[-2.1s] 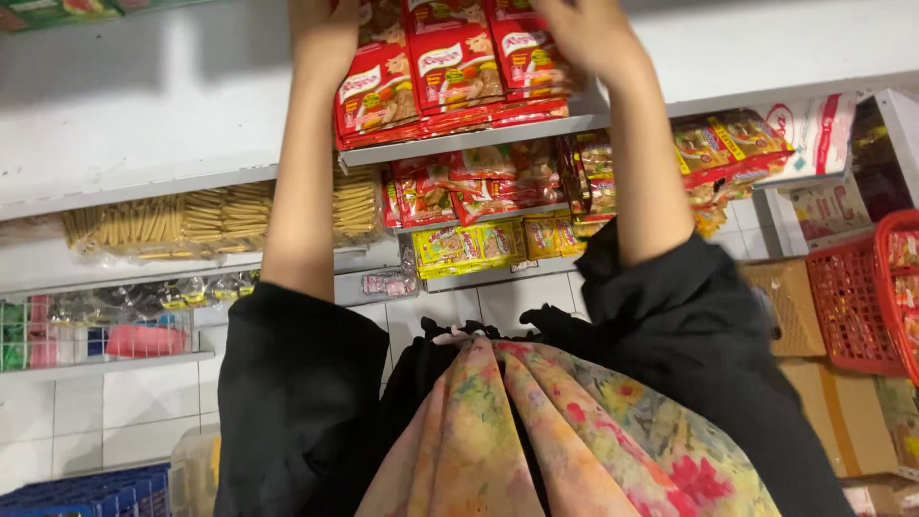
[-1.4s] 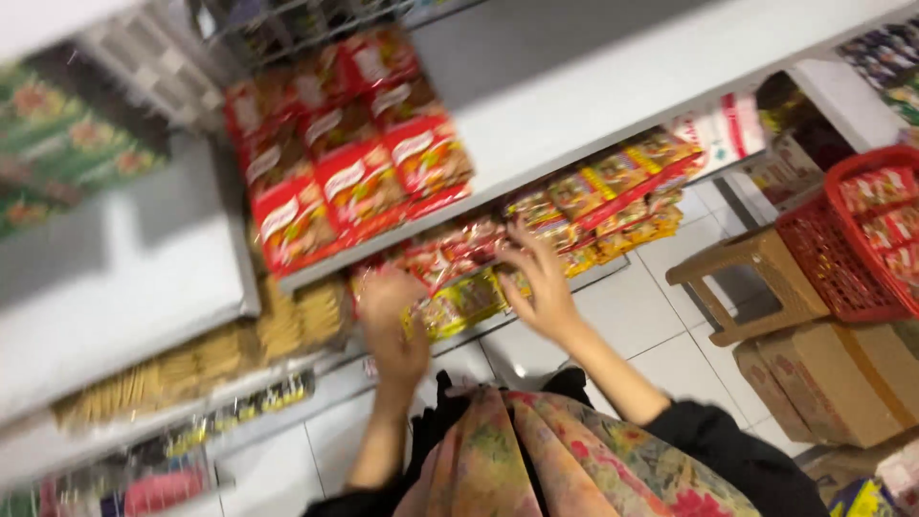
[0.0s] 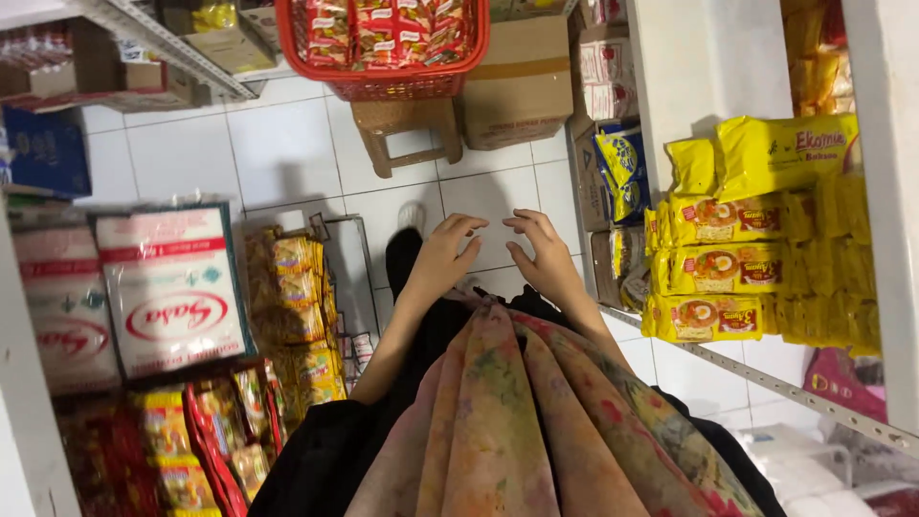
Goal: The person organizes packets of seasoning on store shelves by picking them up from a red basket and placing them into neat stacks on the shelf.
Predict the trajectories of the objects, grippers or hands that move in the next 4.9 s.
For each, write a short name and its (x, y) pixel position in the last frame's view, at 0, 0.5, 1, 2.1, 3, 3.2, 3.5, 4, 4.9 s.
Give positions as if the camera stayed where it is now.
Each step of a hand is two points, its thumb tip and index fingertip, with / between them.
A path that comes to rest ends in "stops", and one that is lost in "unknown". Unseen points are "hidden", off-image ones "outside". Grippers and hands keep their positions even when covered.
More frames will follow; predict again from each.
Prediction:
red Royco seasoning sachet strip: (449, 27) (449, 27) (446, 2) outside outside (533, 100) (315, 280) outside outside
left hand: (480, 241)/(487, 224) (436, 102)/(441, 91) (434, 61)/(446, 34) outside outside (496, 115)/(564, 68) (269, 332)/(319, 236) outside outside
right hand: (509, 245)/(506, 222) (462, 115)/(460, 93) (452, 80)/(458, 63) outside (679, 123)/(724, 63) (528, 185)/(551, 120) (446, 335)/(432, 300) (334, 499)/(303, 461) outside

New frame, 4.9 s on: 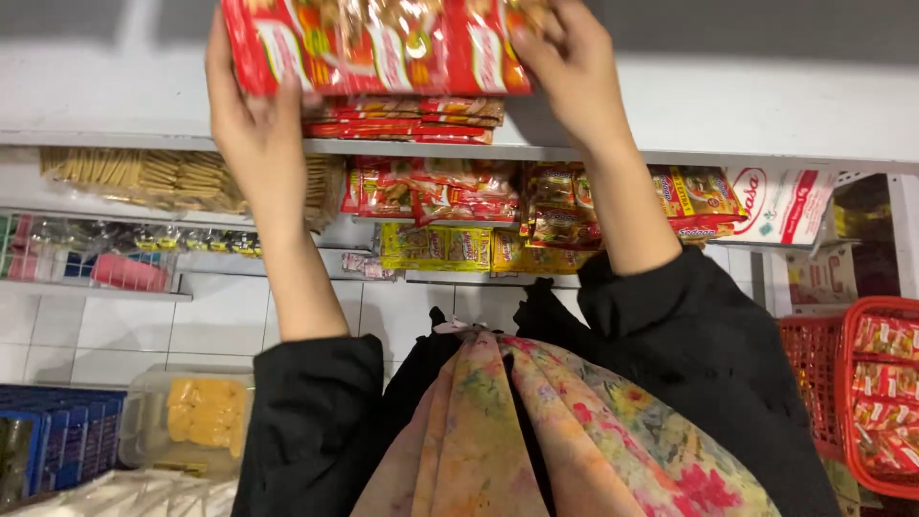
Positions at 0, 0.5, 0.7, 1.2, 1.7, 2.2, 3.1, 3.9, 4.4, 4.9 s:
red Royco seasoning sachet strip: (376, 43) (381, 31) (384, 26) (389, 13) (389, 13) (389, 13) hidden hidden hidden hidden

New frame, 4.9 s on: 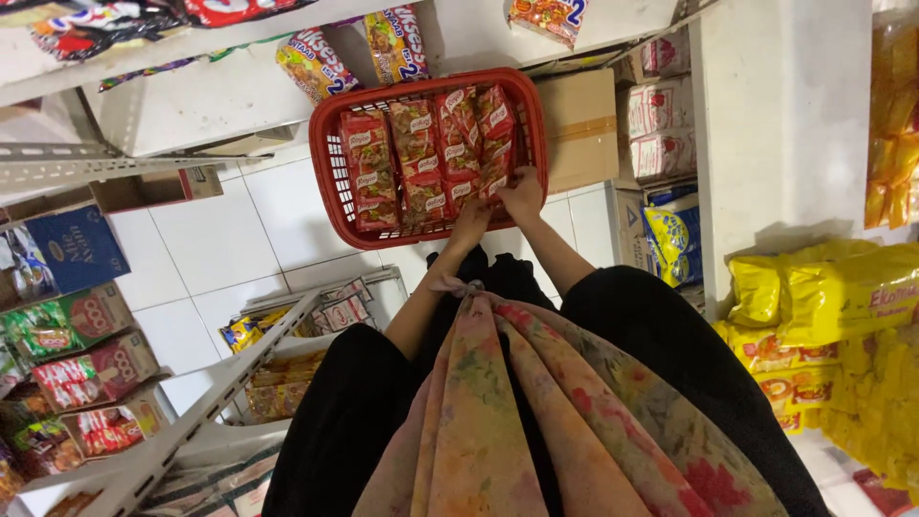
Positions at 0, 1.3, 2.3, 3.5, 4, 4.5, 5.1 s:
red Royco seasoning sachet strip: (497, 141) (641, 338) outside outside outside outside outside
left hand: (486, 206)/(486, 197) (615, 339)/(656, 294) outside outside outside outside outside
right hand: (497, 186)/(513, 169) (632, 418)/(657, 384) outside outside outside outside outside

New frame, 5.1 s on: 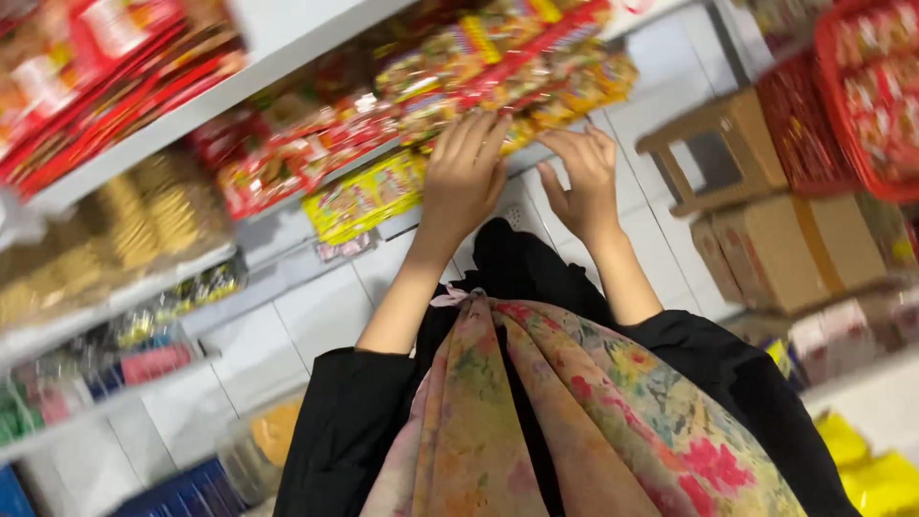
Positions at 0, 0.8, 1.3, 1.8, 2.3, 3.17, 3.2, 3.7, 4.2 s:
red Royco seasoning sachet strip: (909, 120) (909, 120) (909, 120) (909, 120) outside outside outside outside outside
left hand: (503, 161)/(504, 115) (834, 187)/(856, 170) (880, 184)/(887, 177) (844, 141)/(853, 127) (843, 141)/(824, 141) outside/(901, 121) outside/(896, 124) outside outside
right hand: (539, 165)/(544, 140) (885, 187)/(898, 175) (918, 195)/outside (876, 145)/(902, 133) (849, 147)/(869, 135) outside outside outside outside

